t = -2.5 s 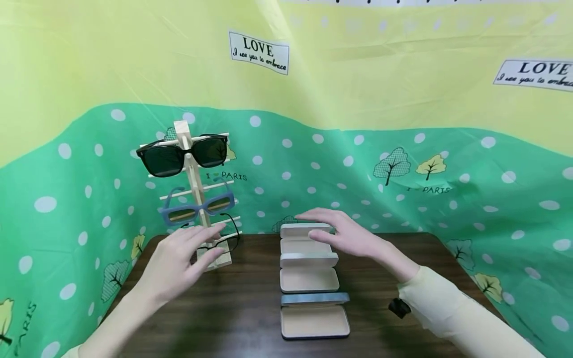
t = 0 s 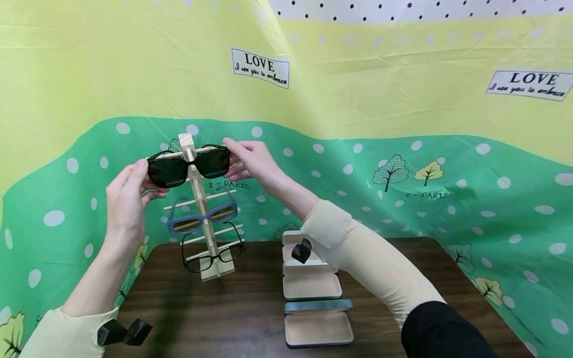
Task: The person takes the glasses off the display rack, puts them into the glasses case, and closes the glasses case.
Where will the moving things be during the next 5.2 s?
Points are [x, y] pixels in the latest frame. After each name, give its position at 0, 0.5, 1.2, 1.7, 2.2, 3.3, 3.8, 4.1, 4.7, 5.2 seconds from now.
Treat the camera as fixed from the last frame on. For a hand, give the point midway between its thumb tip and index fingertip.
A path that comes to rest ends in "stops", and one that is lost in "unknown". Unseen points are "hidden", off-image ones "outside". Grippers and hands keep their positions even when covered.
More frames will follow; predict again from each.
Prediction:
black sunglasses: [190, 165] [193, 167] [227, 189] [269, 212] [288, 237] [311, 273] [314, 277] stops
left hand: [157, 165] [157, 167] [193, 188] [237, 211] [257, 224] [287, 260] [293, 264] stops
right hand: [230, 149] [238, 152] [269, 167] [308, 193] [328, 221] [350, 263] stops

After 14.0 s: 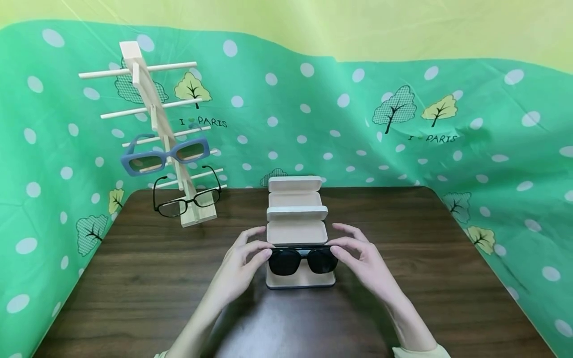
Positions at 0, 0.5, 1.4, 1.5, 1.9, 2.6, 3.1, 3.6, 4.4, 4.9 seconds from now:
black sunglasses: [303, 259] [302, 270] stops
left hand: [281, 252] [282, 263] [280, 265] [280, 264] stops
right hand: [338, 249] [337, 261] [334, 262] [335, 263] [336, 263] [339, 261] stops

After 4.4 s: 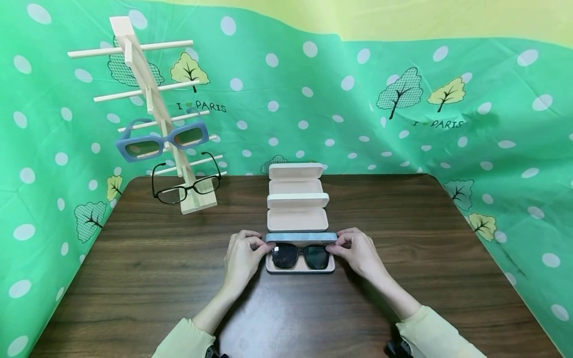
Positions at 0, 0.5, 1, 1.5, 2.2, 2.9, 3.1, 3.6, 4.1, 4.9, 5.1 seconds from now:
left hand: [281, 249] [279, 249] [278, 246] [277, 244] [277, 237] [285, 241] [283, 245] stops
right hand: [341, 252] [342, 251] [343, 251] [342, 251] [345, 242] [334, 242] [333, 243] [333, 247] stops

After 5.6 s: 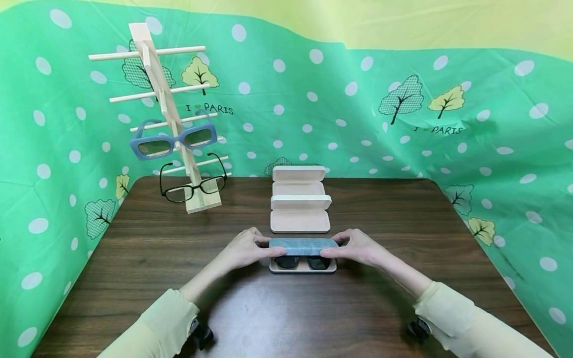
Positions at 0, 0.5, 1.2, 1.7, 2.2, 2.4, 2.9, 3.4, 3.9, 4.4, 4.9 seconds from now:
left hand: [286, 247] [286, 248] [286, 254] [286, 260] [287, 261] [286, 260] [269, 237] [222, 199] [162, 171] [133, 150] [143, 152]
right hand: [334, 252] [335, 252] [335, 255] [335, 262] [334, 263] [332, 259] [319, 223] [286, 181] [250, 150] [229, 132] [222, 132]

